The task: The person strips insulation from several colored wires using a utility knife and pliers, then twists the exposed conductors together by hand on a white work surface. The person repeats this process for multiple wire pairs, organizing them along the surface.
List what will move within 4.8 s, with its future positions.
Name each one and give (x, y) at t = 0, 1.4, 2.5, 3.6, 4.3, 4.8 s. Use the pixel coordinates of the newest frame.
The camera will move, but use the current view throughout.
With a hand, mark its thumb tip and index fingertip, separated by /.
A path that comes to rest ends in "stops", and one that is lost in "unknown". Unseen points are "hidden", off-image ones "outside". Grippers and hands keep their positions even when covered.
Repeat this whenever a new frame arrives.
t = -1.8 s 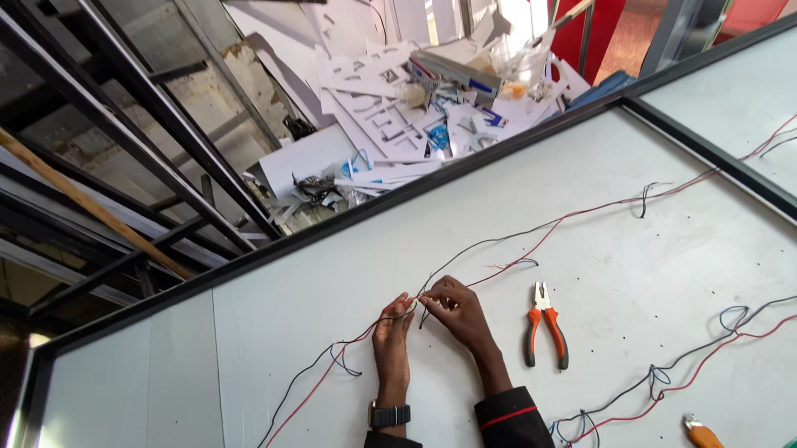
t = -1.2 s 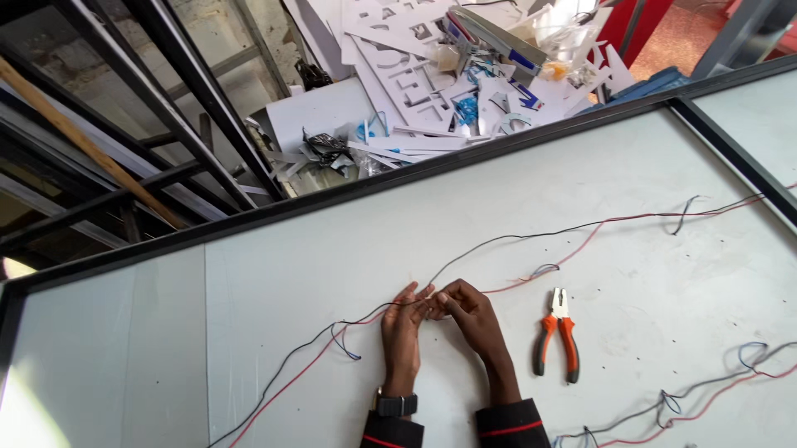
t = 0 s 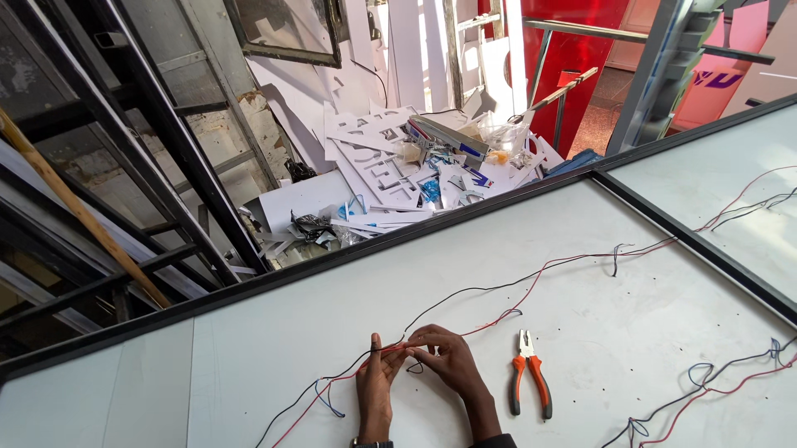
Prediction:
left hand: (374, 336)/(404, 345) (392, 342)/(405, 350) (406, 353)/(407, 347) (414, 352)/(416, 346) (402, 341)/(399, 332) (406, 349)/(408, 347)
right hand: (407, 349)/(402, 346) (407, 343)/(406, 337) (409, 338)/(410, 337) (411, 333)/(411, 333) (409, 349)/(406, 342) (411, 334)/(411, 336)

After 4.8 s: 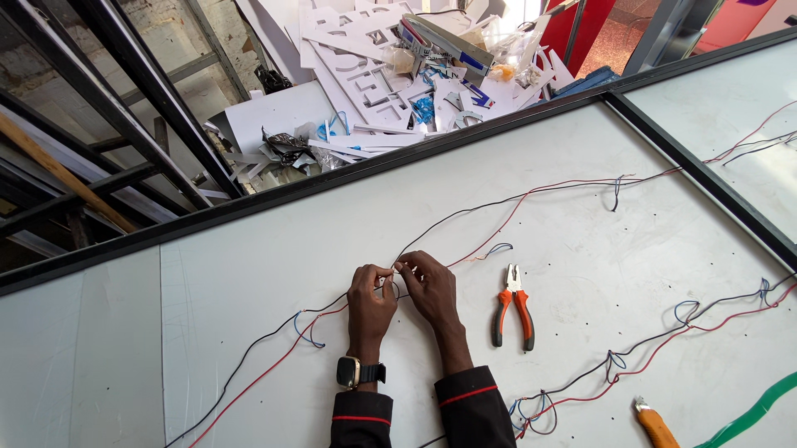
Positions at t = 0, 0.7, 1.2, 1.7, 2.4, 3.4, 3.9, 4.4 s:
right hand: (396, 262)/(395, 264) (398, 265)/(399, 261) (395, 268)/(399, 269) (400, 263)/(400, 266) (396, 267)/(395, 267) (391, 284)/(393, 270) (394, 262)/(398, 268) (391, 266)/(396, 268)

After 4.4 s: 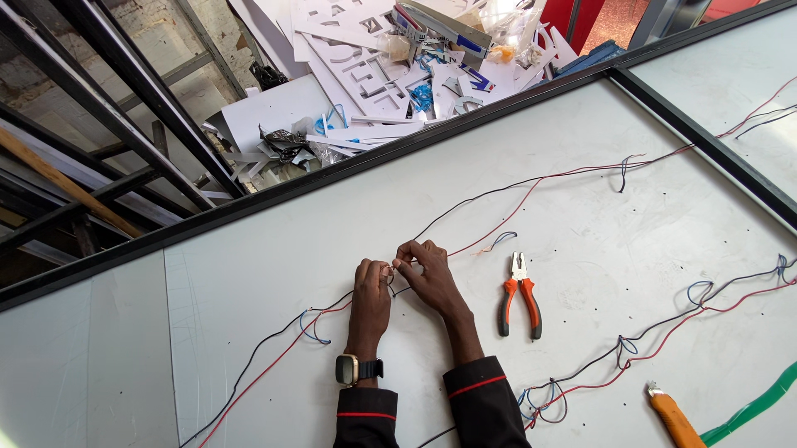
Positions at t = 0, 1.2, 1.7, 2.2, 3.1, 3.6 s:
left hand: (385, 266)/(391, 275) (399, 275)/(400, 271) (388, 267)/(396, 273) stops

